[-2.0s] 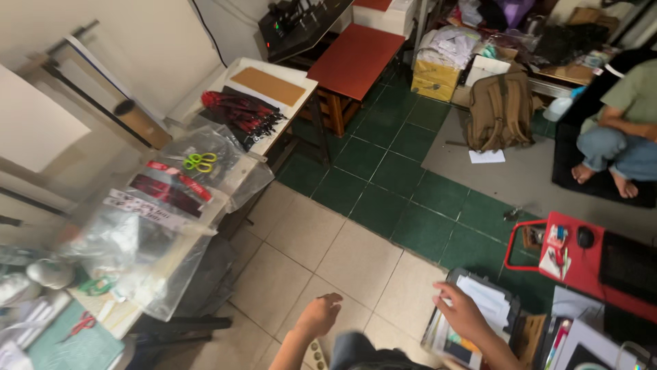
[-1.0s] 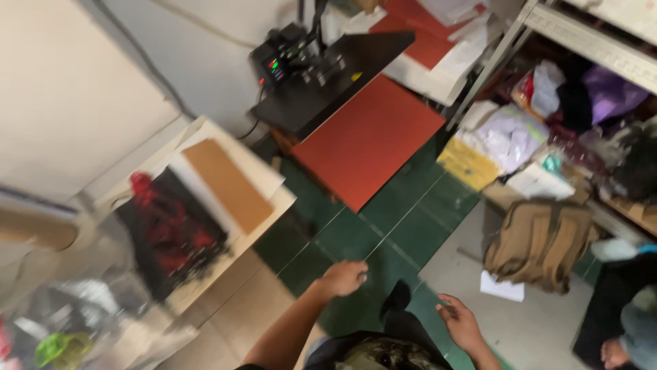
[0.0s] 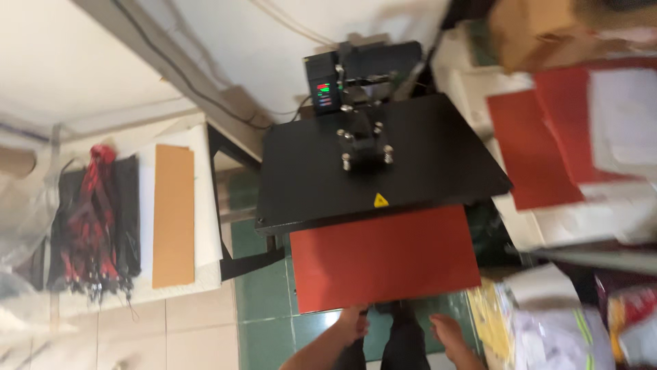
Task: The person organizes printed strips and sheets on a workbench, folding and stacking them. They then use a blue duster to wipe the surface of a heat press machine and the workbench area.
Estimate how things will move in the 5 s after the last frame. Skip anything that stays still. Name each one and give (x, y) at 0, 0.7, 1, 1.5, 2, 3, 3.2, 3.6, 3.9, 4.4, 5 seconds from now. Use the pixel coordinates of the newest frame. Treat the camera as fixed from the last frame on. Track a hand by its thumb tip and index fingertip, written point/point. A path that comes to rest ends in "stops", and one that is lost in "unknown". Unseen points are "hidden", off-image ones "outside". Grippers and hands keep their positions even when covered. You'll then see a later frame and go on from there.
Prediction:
red heat press tray: (383, 255) (382, 260) (380, 252) (376, 239) (374, 236) (275, 288) stops
left hand: (369, 299)/(367, 304) (361, 301)/(356, 293) (349, 276)/(353, 271) (352, 251)/(348, 244) (355, 244)/(353, 239) outside outside outside outside outside outside
right hand: (426, 309)/(425, 310) (432, 281)/(431, 276) (428, 262)/(427, 254) (423, 236)/(422, 224) (418, 231)/(413, 225) (241, 295)/(239, 287) (197, 328)/(197, 321) outside outside outside outside

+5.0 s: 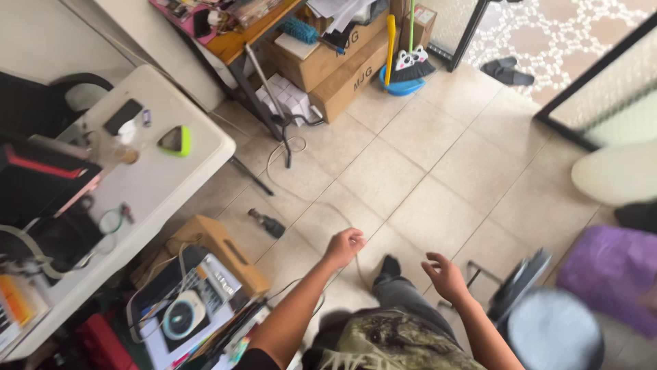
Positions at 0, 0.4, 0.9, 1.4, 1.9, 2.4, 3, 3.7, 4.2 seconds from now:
blue duster: (300, 30) (300, 30) (300, 30) (312, 34) (361, 31) (465, 148) (494, 367) outside outside
left hand: (365, 241)/(361, 235) (356, 151)/(352, 151) (348, 76)/(344, 82) (341, 63)/(339, 68) (398, 106)/(400, 110) (422, 155)/(426, 159) (435, 288)/(439, 289) outside outside
right hand: (423, 264)/(428, 254) (426, 164)/(429, 158) (412, 118)/(417, 120) (402, 119)/(406, 122) (443, 164)/(445, 174) (418, 219)/(414, 224) (401, 357)/(398, 356) outside outside

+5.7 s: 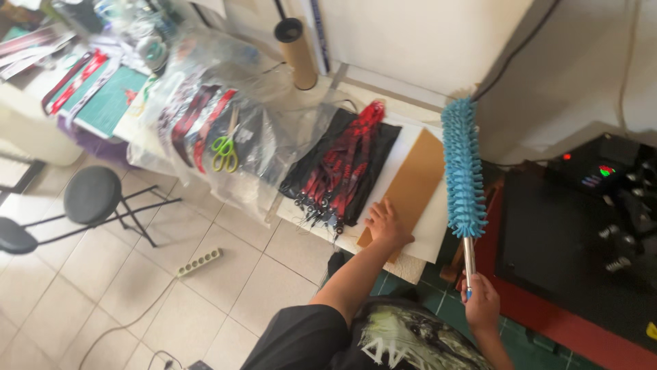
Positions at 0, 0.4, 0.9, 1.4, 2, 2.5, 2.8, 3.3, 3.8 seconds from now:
blue duster: (465, 177) (464, 163) (450, 178) (490, 197) (460, 165) (444, 170) (445, 169) (398, 171) (386, 145)
brown cardboard strip: (409, 190) (376, 180) (241, 121) (244, 131) stops
white paper sheet: (391, 173) (391, 173) (391, 173) (391, 173) (401, 195) (398, 185) (399, 187) (405, 194) (405, 194)
left hand: (411, 240)/(382, 196) (367, 237)/(341, 190) (249, 170)/(217, 131) (314, 214)/(315, 188) (375, 247)/(378, 236) (380, 233)/(383, 231) (396, 242)/(396, 235) (366, 226)/(361, 211) (370, 195)/(369, 182)
right hand: (475, 275)/(463, 273) (475, 263)/(463, 261) (446, 272)/(435, 269) (460, 297)/(450, 293) (432, 249)/(449, 244) (419, 254)/(430, 251) (419, 245)/(435, 245) (375, 267)/(386, 247) (378, 269)/(395, 244)

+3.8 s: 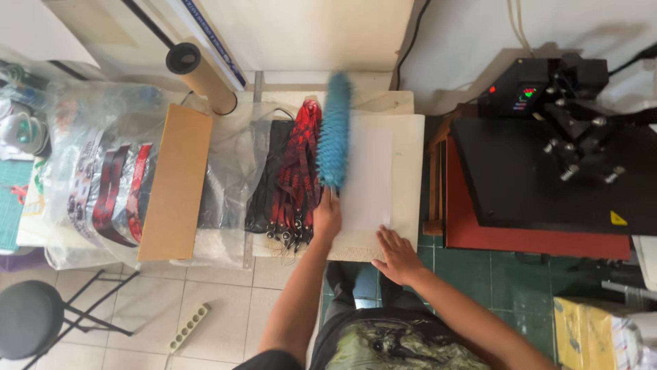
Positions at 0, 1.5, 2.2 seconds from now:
blue duster: (333, 138) (471, 145) (622, 158)
left hand: (337, 193)/(331, 180) (443, 174)/(442, 159) (601, 200)/(594, 192)
right hand: (372, 260)/(378, 228) (556, 327)/(562, 318) (647, 277)/(615, 260)

